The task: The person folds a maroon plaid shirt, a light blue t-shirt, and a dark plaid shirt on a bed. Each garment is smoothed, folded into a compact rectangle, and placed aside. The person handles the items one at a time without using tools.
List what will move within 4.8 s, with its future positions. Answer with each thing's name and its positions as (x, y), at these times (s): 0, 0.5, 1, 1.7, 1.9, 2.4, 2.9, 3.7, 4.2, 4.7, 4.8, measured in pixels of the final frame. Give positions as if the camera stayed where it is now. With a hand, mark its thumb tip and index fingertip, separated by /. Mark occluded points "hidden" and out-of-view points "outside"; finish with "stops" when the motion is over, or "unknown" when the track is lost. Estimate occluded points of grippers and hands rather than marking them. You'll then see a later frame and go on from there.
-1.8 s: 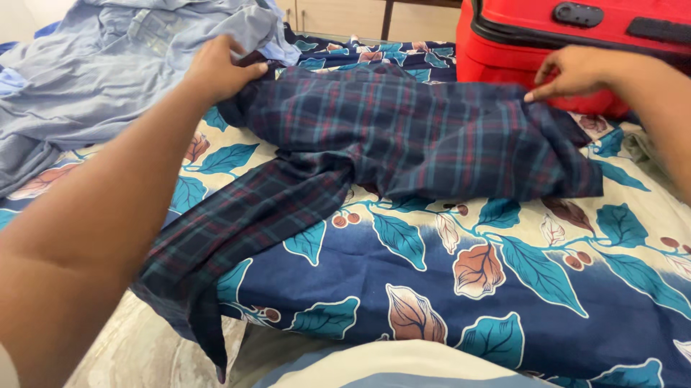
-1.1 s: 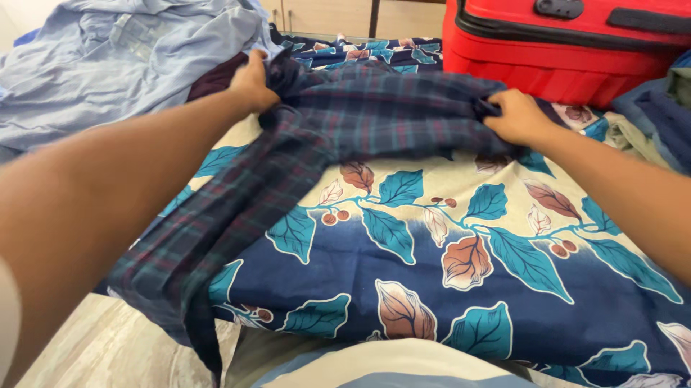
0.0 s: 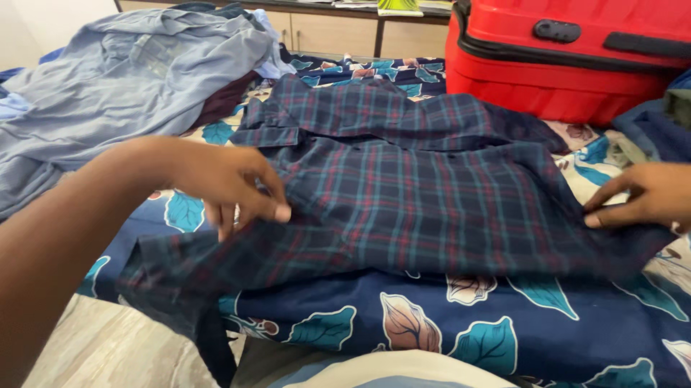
dark navy plaid shirt: (405, 183) (400, 182) (396, 182) (411, 174) (413, 174) (396, 176) (403, 183) (423, 179) (416, 181) stops
left hand: (280, 206)/(271, 207) (358, 135)/(358, 124) (351, 134)/(346, 127) (357, 128)/(355, 118) (358, 129)/(357, 118) (349, 123)/(347, 116) (352, 132)/(345, 125) (354, 137)/(345, 129) (312, 128)/(306, 109) (300, 140)/(287, 129) (291, 137)/(276, 128)
right hand: (595, 203)/(586, 191) (376, 144)/(377, 132) (395, 112)/(402, 120) (416, 69)/(420, 68) (403, 63)/(402, 59) (375, 138)/(378, 116) (391, 149)/(403, 142) (517, 109)/(510, 108) (535, 146)/(549, 133) (355, 133)/(349, 130) (332, 150)/(327, 144)

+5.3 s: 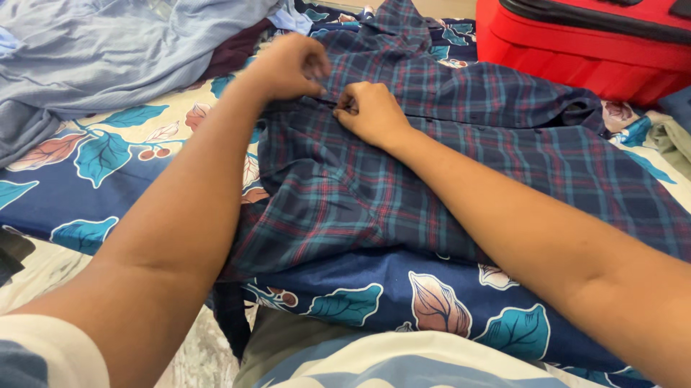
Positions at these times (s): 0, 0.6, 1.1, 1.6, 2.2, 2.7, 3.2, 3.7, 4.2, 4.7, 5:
left hand: (316, 97)/(320, 77) (324, 93)/(331, 88) (330, 96)/(330, 86) (332, 91)/(331, 84) (334, 79)/(334, 79) (335, 77)/(334, 76) (332, 81)/(339, 77) (340, 91)/(340, 77) (342, 87)/(344, 76) (341, 95)/(331, 86) (322, 108)/(313, 98)
right hand: (337, 114)/(342, 105) (333, 110)/(333, 98) (336, 103)/(340, 97) (339, 98)/(340, 92) (344, 92)/(343, 85) (344, 90)/(344, 83) (344, 88)/(345, 68) (350, 89)/(350, 81) (352, 85)/(359, 81) (354, 83)/(359, 79) (347, 106)/(352, 87)

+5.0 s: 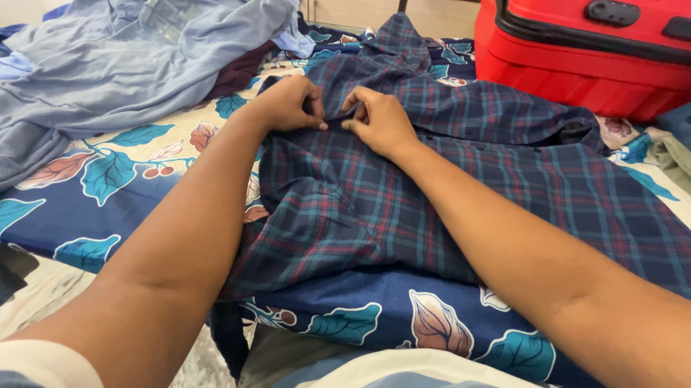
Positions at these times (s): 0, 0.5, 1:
left hand: (322, 127)/(313, 118) (327, 121)/(323, 114) (342, 115)/(326, 103)
right hand: (346, 125)/(351, 107) (390, 138)/(399, 131) (394, 139)/(399, 132)

